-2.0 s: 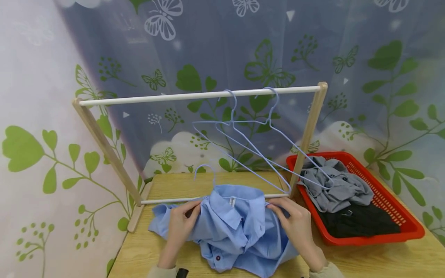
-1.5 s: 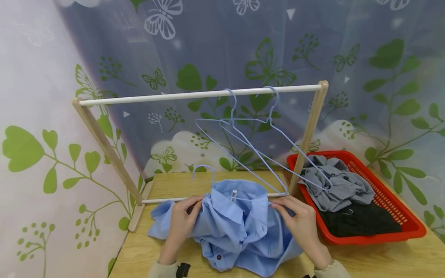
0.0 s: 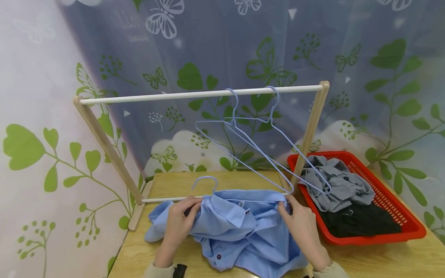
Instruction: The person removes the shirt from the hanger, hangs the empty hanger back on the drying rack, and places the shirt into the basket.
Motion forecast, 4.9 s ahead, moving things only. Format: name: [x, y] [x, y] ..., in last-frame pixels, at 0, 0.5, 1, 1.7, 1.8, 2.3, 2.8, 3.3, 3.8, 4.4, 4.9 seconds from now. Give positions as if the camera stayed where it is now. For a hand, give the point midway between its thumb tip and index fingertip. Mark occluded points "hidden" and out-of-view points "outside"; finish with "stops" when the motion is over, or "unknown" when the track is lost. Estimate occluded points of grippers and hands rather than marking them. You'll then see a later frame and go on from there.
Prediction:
light blue wire hanger: [216, 202] [207, 202] [206, 202] [206, 203] [208, 201] [209, 200] [211, 201] [220, 206] [222, 205] [256, 197] [274, 195]
left hand: [205, 199] [198, 198] [197, 199] [201, 199] [203, 199] [201, 198] [203, 198] [210, 201] [210, 201] [198, 199] [189, 198]
right hand: [278, 197] [280, 197] [281, 197] [284, 206] [282, 207] [277, 205] [268, 209] [257, 213] [258, 209] [292, 198] [314, 196]

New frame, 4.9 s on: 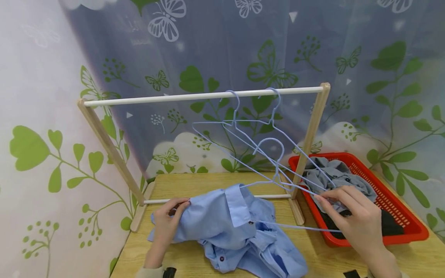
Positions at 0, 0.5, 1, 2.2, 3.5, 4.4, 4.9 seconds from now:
light blue wire hanger: [275, 196] [283, 190] [281, 176] [203, 128] [196, 143] stops
left hand: [190, 199] [173, 199] [176, 200] [192, 204] [195, 205] [180, 214] [204, 214]
right hand: [315, 197] [326, 195] [322, 184] [234, 134] [243, 163] [258, 219] [254, 228]

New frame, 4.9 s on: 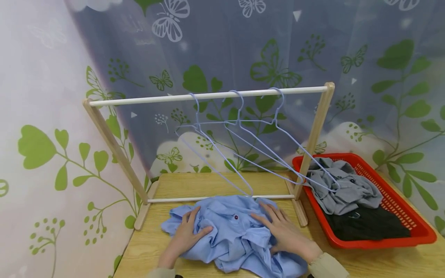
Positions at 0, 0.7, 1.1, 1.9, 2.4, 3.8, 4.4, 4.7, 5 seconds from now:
light blue shirt: [234, 233] [243, 234] [243, 236] [245, 237] [247, 240] [341, 197] [352, 198] stops
left hand: [207, 213] [242, 232] [238, 232] [234, 229] [238, 233] [326, 194] [344, 197] [343, 201] [342, 202]
right hand: [257, 229] [242, 226] [245, 227] [247, 227] [251, 227] [359, 187] [371, 196] [370, 202] [369, 201]

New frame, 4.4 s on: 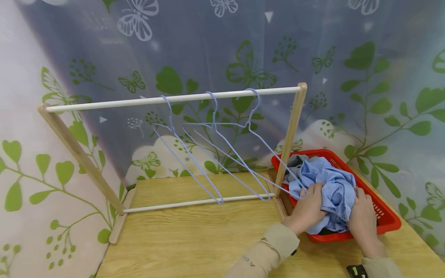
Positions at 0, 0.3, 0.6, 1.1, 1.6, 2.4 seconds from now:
left hand: [320, 192] [319, 197] [319, 197] [309, 193] [315, 203] [313, 206]
right hand: [344, 190] [343, 196] [342, 194] [331, 196] stops

